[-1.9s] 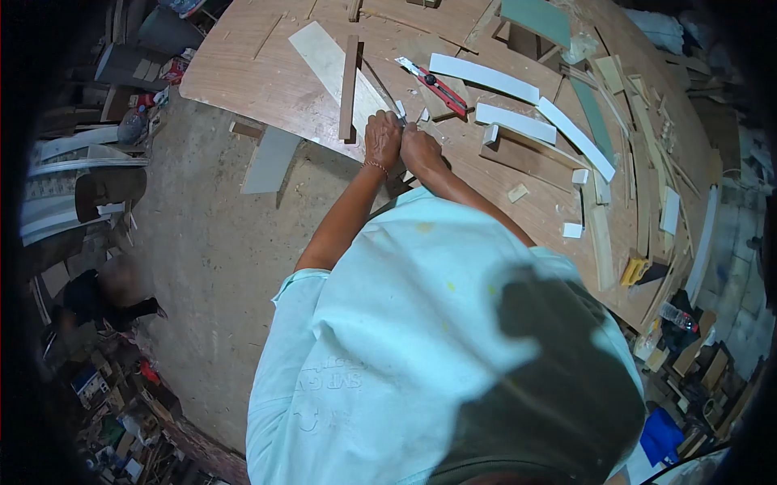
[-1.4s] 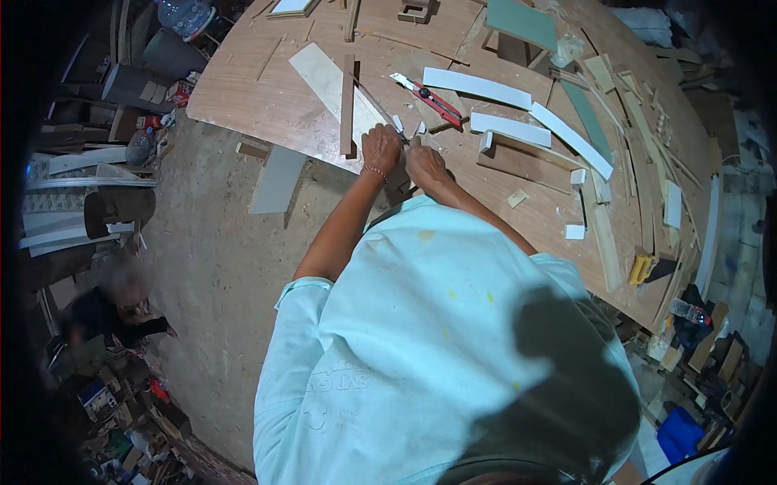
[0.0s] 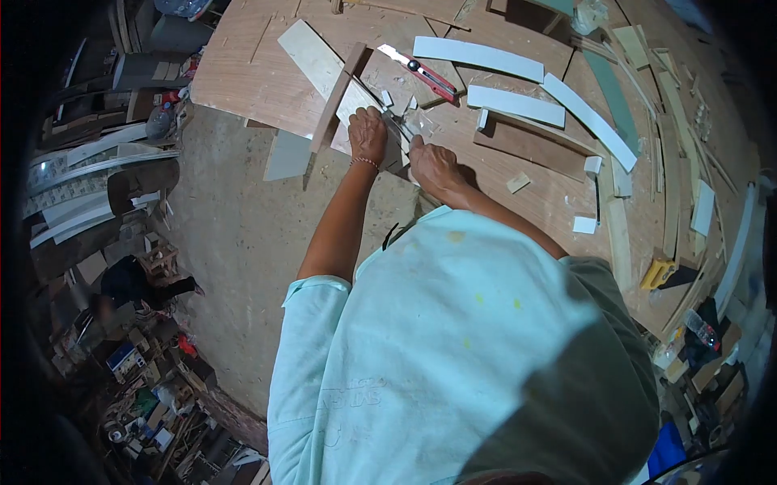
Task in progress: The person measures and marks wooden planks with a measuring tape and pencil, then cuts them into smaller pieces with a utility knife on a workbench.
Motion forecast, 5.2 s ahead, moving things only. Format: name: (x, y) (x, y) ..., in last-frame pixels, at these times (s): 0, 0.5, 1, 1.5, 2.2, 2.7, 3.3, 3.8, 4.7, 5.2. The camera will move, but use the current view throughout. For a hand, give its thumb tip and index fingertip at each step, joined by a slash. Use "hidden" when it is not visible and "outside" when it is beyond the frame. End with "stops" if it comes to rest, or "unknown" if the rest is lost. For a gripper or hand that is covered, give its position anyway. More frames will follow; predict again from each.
narrow hand saw with black handle: (396, 124) (393, 122) (399, 143) (383, 112) (384, 111) (393, 122) (395, 121) (394, 121) (386, 113) (380, 104)
small white block: (388, 118) (389, 117) (399, 142) (386, 113) (393, 119) stops
left hand: (376, 121)/(373, 119) (374, 117)/(371, 119) (385, 144)/(382, 143) (365, 112)/(364, 110) (380, 123)/(379, 122) stops
right hand: (416, 149)/(421, 152) (414, 147)/(421, 154) (430, 175)/(436, 174) (408, 137)/(416, 138) (411, 141)/(417, 143) (416, 151)/(422, 153) (418, 153)/(422, 152) (418, 150)/(425, 150) (414, 146)/(421, 145) (403, 133)/(410, 133)

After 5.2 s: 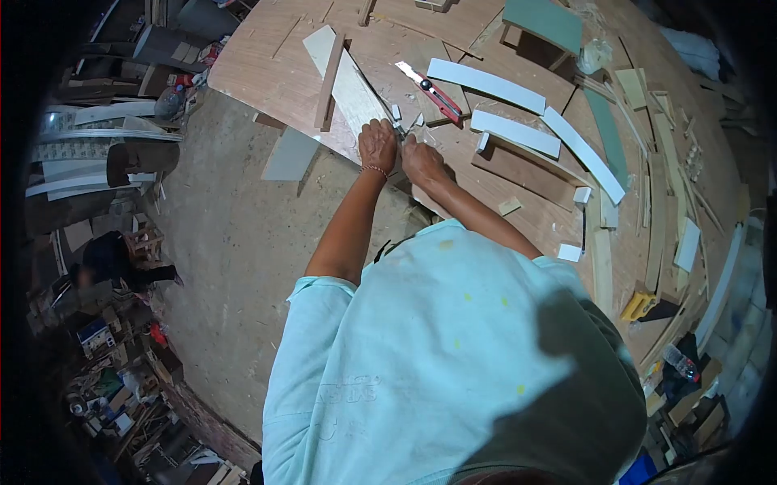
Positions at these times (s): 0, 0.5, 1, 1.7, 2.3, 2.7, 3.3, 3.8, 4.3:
narrow hand saw with black handle: (390, 115) (401, 133) (389, 118) (392, 121) (390, 117) (392, 121) (391, 120) (387, 114) (400, 132)
right hand: (408, 146)/(414, 148) (417, 158)/(422, 164) (407, 144)/(413, 145) (411, 146)/(417, 151) (408, 143)/(413, 146) (410, 148)/(416, 152) (410, 149)/(417, 151) (406, 143)/(412, 144) (415, 154)/(423, 161)

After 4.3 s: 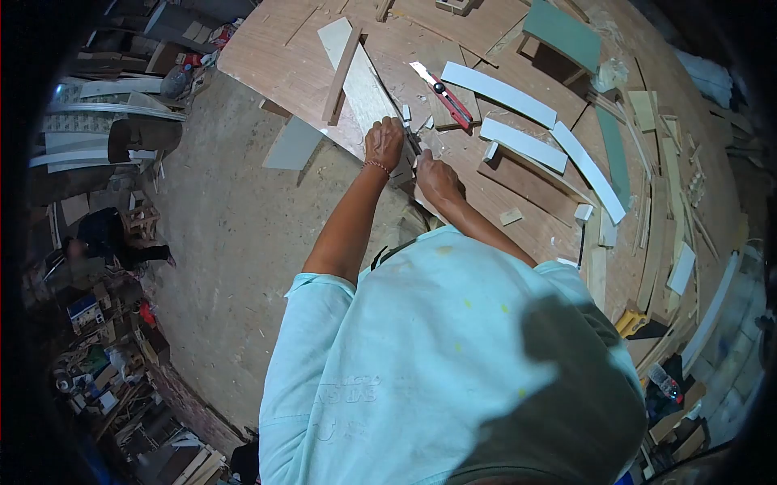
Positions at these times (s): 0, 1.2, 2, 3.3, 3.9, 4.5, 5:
narrow hand saw with black handle: (409, 133) (399, 114) (399, 116) (399, 118) (410, 131) (400, 117) (418, 140)
right hand: (423, 157)/(429, 165) (417, 144)/(423, 147) (414, 142)/(420, 145) (414, 142)/(421, 146) (429, 158)/(433, 160) (420, 148)/(426, 150) (433, 169)/(440, 173)

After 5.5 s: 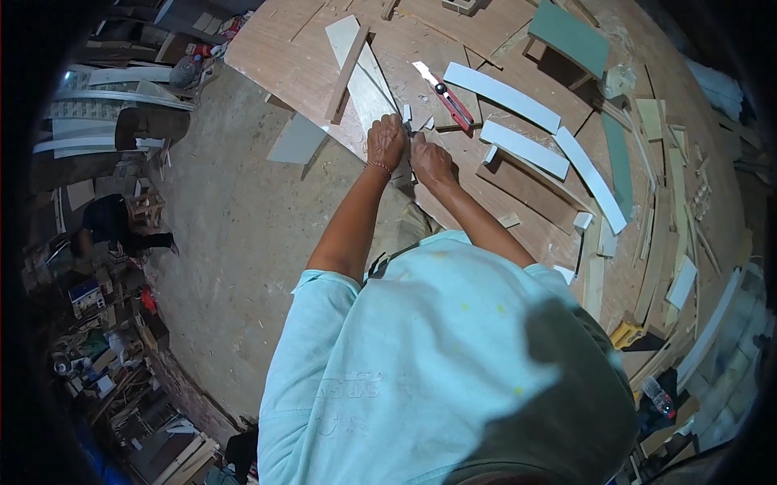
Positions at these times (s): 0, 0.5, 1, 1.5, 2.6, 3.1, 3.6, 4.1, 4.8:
narrow hand saw with black handle: (399, 115) (416, 139) (407, 127) (399, 118) (414, 139) (400, 116) (403, 122) (416, 142) (414, 138)
right hand: (416, 143)/(422, 146) (434, 169)/(438, 172) (427, 154)/(431, 156) (421, 147)/(426, 150) (429, 166)/(436, 168) (417, 142)/(422, 144) (422, 153)/(429, 157) (432, 168)/(439, 172) (431, 167)/(439, 171)

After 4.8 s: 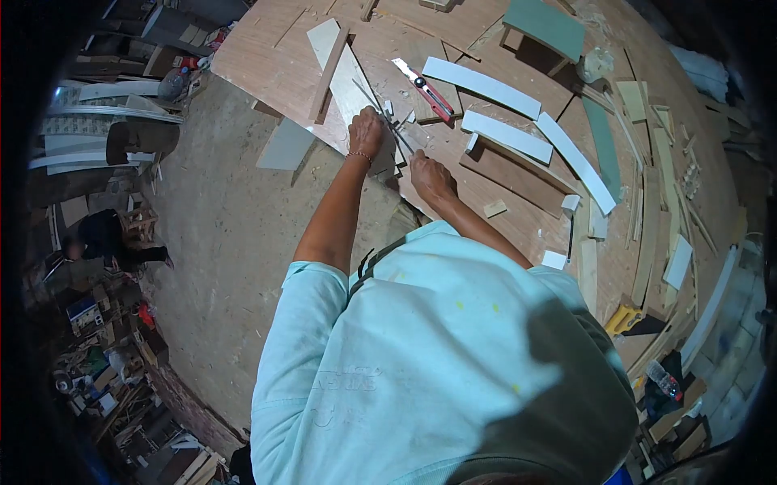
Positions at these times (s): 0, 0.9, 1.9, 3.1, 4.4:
narrow hand saw with black handle: (396, 132) (381, 118) (375, 131) (393, 119) (393, 119)
red utility knife: (427, 91) (427, 91) (427, 91) (390, 105) (392, 144)
small white block: (388, 121) (376, 122) (382, 134) (363, 136) (370, 133)
left hand: (377, 121)/(373, 119) (374, 128)/(366, 122) (386, 136)/(381, 131) (357, 134)/(358, 124) (358, 136)/(361, 131)
right hand: (413, 159)/(422, 163) (405, 144)/(414, 148) (416, 152)/(429, 151) (401, 126)/(409, 119) (393, 156)/(403, 154)

